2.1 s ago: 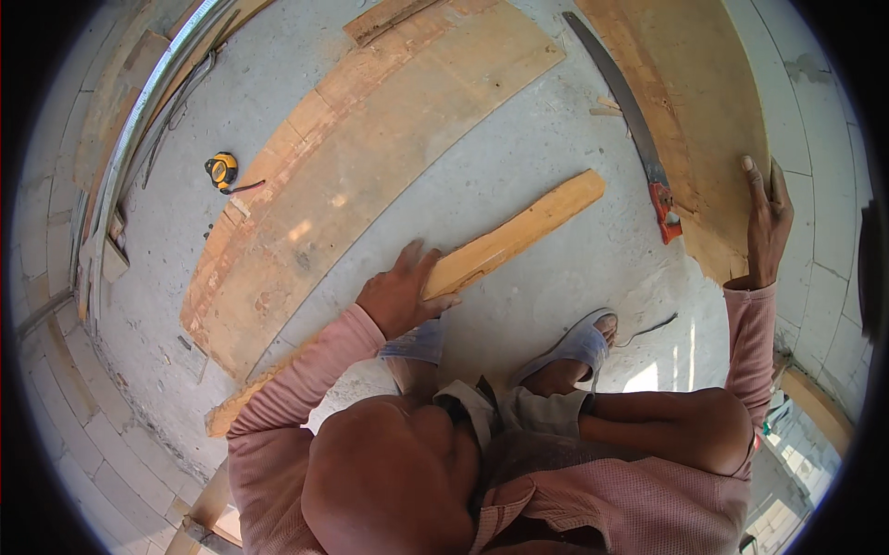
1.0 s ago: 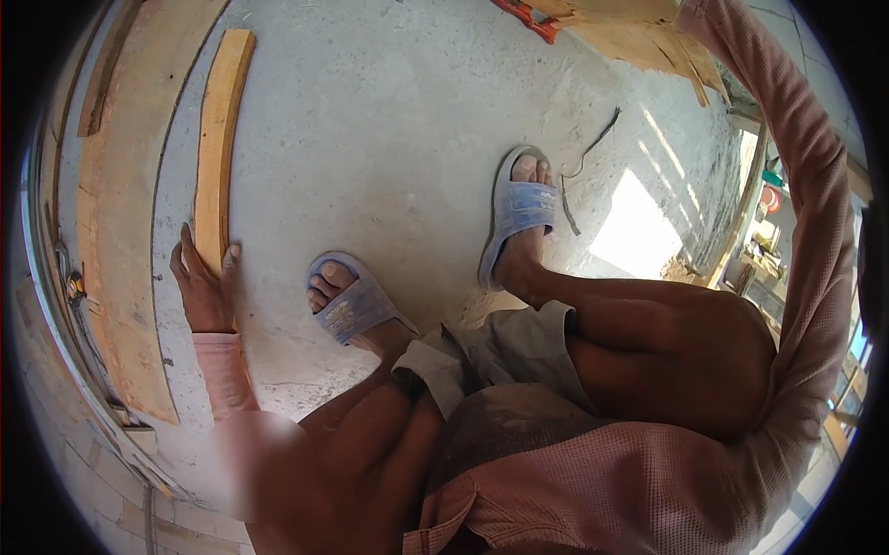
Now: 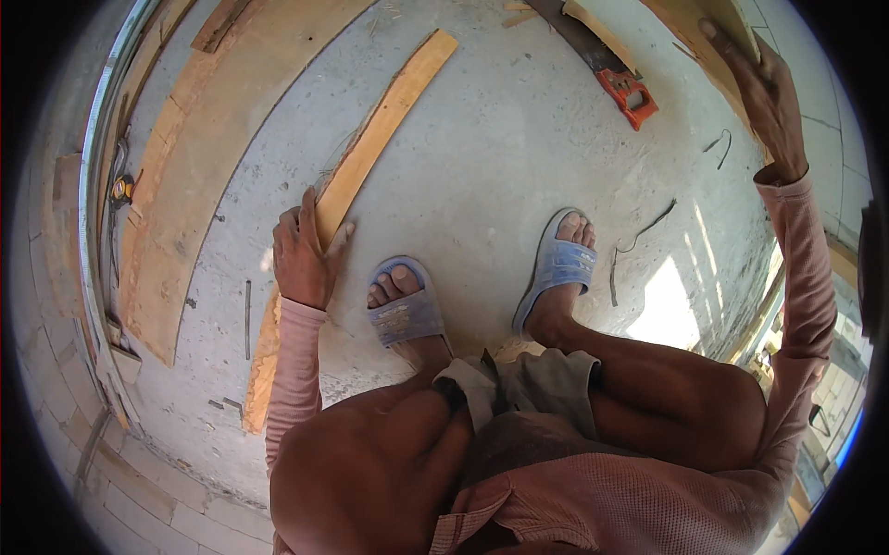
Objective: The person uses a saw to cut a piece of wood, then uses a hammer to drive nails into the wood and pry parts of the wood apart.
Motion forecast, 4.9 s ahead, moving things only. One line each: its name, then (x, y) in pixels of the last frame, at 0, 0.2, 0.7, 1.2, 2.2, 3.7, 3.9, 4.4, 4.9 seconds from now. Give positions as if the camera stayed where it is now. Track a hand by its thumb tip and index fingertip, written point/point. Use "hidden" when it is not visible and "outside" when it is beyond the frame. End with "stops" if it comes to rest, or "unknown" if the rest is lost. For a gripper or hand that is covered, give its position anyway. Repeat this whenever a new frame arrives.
long wooden batten: (333, 205) (312, 240) (309, 267) (322, 261) (286, 254) (300, 242) (312, 236) (321, 243) (324, 250)
plywood panel with nailed wood strip: (694, 25) outside (205, 81) (257, 42) (227, 110) (250, 88) (267, 48) (259, 57) (296, 171)
left hand: (343, 232)/(304, 188) (322, 271)/(267, 243) (311, 306)/(269, 291) (316, 299)/(294, 275) (283, 291)/(257, 274) (296, 295)/(262, 276) (308, 298)/(274, 277) (318, 303)/(288, 283) (320, 307)/(291, 283)
right hand: (698, 35)/(698, 15) (652, 17)/outside (537, 7)/outside (563, 20)/outside (557, 24)/outside (559, 40)/(504, 6) (548, 38)/(505, 2) (549, 43)/(506, 8) (559, 55)/(469, 34)

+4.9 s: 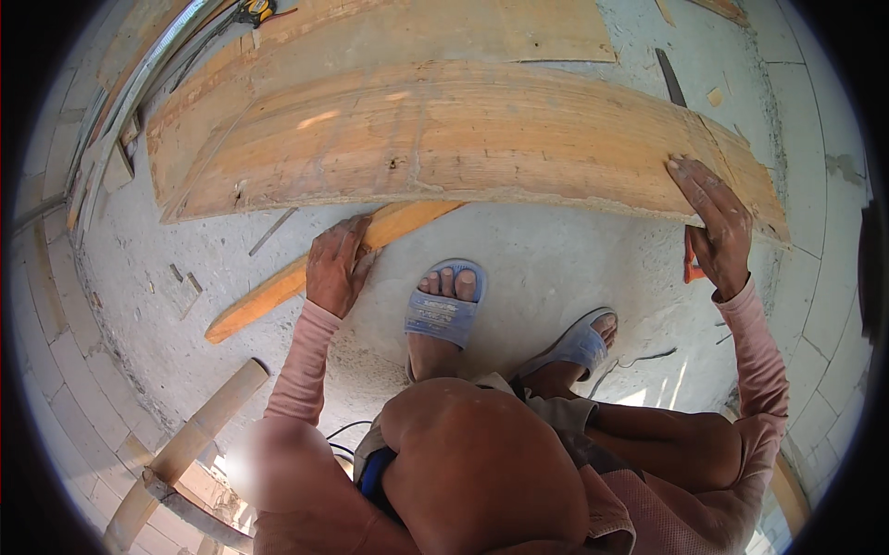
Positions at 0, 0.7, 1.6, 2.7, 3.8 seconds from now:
long wooden batten: (414, 214) (448, 302) (416, 295) (406, 265) (465, 261)
plywood panel with nailed wood strip: (465, 136) (420, 150) (379, 193) (382, 197) (485, 189)
left hand: (370, 257)/(365, 218) (429, 326)/(441, 281) (448, 307)/(456, 261) (277, 288)/(299, 289) (299, 261)/(316, 242)
right hand: (701, 214)/(675, 164) (591, 94)/(600, 108) (542, 276)/(536, 247) (549, 286)/(518, 236) (511, 291)/(501, 249)

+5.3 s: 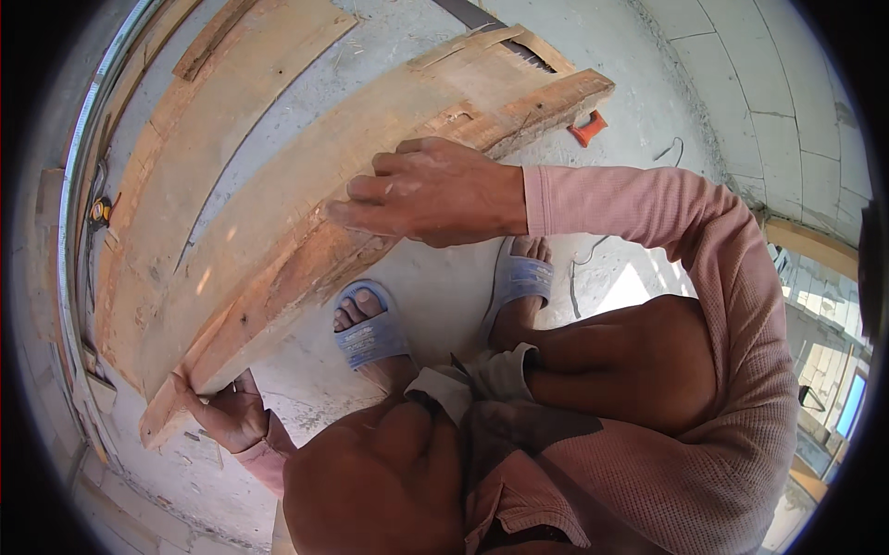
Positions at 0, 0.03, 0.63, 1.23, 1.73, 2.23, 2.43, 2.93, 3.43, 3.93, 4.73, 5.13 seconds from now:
long wooden batten: (331, 243) (328, 236) (267, 179) (212, 134) (205, 127) (205, 145) (210, 162) (335, 264) (365, 281) (357, 273) (337, 277) (340, 277)
plywood panel with nailed wood strip: (299, 194) (301, 184) (242, 176) (240, 166) (235, 162) (239, 170) (251, 172) (306, 211) (327, 213) (328, 212) (307, 219) (309, 216)
left hand: (180, 371)/(192, 351) (168, 369)/(181, 349) (112, 337)/(135, 317) (96, 324)/(122, 306) (94, 320)/(122, 308) (106, 334)/(133, 313) (113, 334)/(140, 312) (203, 389)/(220, 350) (235, 365)/(251, 331) (244, 398)/(259, 337) (249, 355)/(269, 334) (251, 354)/(269, 334)
right hand: (393, 216)/(343, 205) (392, 208)/(341, 195) (362, 148)/(290, 134) (311, 98)/(269, 57) (302, 90)/(260, 46) (291, 107)/(262, 70) (325, 123)/(271, 74) (419, 242)/(363, 195) (432, 253)/(395, 222) (405, 262)/(390, 226) (416, 241)/(386, 220) (418, 244)/(381, 221)

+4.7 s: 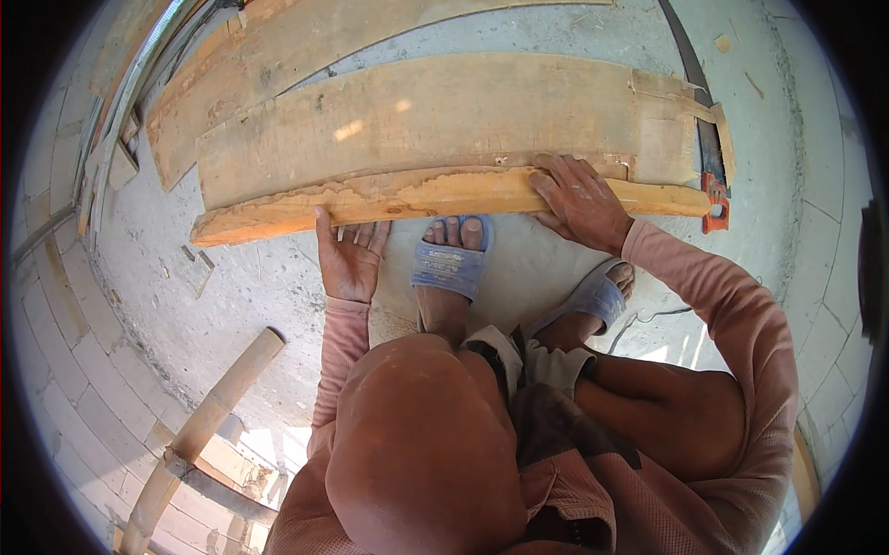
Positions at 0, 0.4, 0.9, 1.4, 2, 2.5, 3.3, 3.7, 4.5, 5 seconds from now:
long wooden batten: (451, 193) (453, 194) (454, 179) (454, 188) (451, 191) (477, 178) (500, 154) stops
plywood panel with nailed wood strip: (444, 125) (448, 123) (448, 120) (447, 122) (445, 123) (469, 115) (487, 101) stops
left hand: (318, 210)/(341, 202) (320, 210)/(341, 202) (316, 208)/(346, 204) (311, 213)/(345, 214) (308, 217)/(342, 218) (310, 218)/(349, 214) (473, 294)/(471, 277) (367, 323)/(368, 299) (618, 340)/(544, 316) (745, 401)/(714, 384)
right hand: (545, 211)/(536, 177) (545, 215)/(532, 175) (542, 200)/(532, 158) (536, 209)/(527, 172) (539, 213)/(525, 169) (540, 202)/(529, 153) (543, 188)/(536, 134) (697, 192)/(674, 183) (591, 536)/(593, 503) (584, 527)/(566, 516)

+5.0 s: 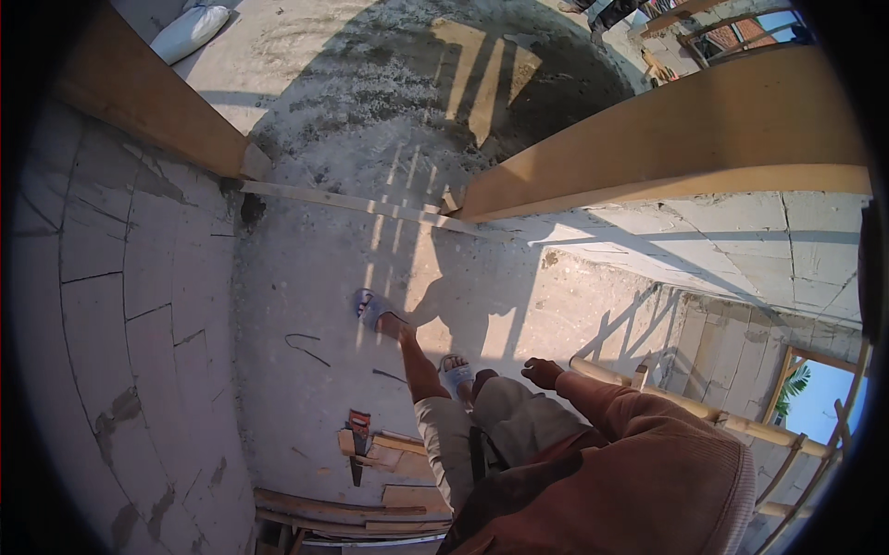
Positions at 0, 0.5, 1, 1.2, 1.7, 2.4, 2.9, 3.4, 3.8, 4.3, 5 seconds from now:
left hand: (433, 473)/(439, 467) (340, 417)/(348, 417) (272, 292)/(280, 302) (259, 225)/(265, 239) (278, 43)/(272, 60) (543, 54)/(537, 59) (622, 102)/(610, 102) (657, 134)/(647, 137) (692, 178)/(686, 185) (731, 211)/(728, 219) (752, 232)/(750, 238)
right hand: (520, 372)/(523, 365) (457, 306)/(458, 312) (405, 183)/(403, 200) (423, 168)/(419, 184) (500, 177)/(489, 189) (610, 183)/(596, 185) (668, 227)/(658, 231) (681, 223)/(674, 229) (698, 174)/(696, 176) (669, 128)/(665, 124) (671, 141)/(667, 136)

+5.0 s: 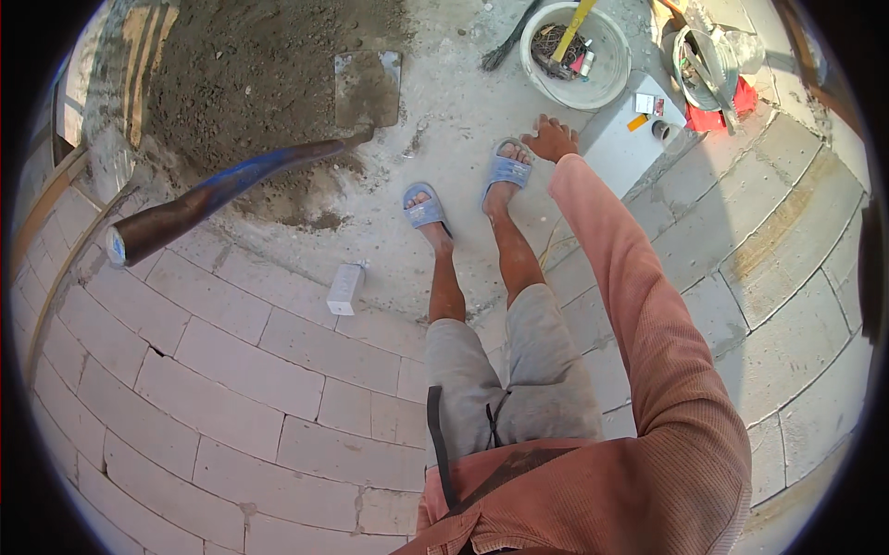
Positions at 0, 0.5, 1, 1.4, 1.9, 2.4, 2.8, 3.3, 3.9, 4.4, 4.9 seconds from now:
white bucket with hammer and nails: (575, 54) (577, 57) (596, 71) (634, 110) (643, 194) (668, 248) (574, 286) (486, 315) (224, 288) (120, 220) (60, 116)
bundle of dark tie wire: (511, 36) (511, 36) (511, 36) (511, 36) (540, 17) hidden (772, 54) hidden hidden hidden hidden
left hand: (426, 452)/(431, 448) (444, 454)/(450, 450) (404, 344)/(412, 341) (501, 42)/(480, 32) (498, 47)/(480, 37) (775, 83)/(767, 35) (447, 325)/(440, 296) (326, 378)/(347, 367) (216, 355)/(232, 350) (135, 297)/(145, 292) (63, 226)/(71, 220)
right hand: (528, 137)/(543, 117) (583, 127)/(591, 113) (573, 117)/(583, 108) (574, 196)/(579, 208) (573, 256)/(570, 264) (600, 280)/(602, 284) (595, 288)/(602, 297) (557, 308)/(566, 336) (285, 333)/(317, 341) (159, 282)/(172, 278) unknown

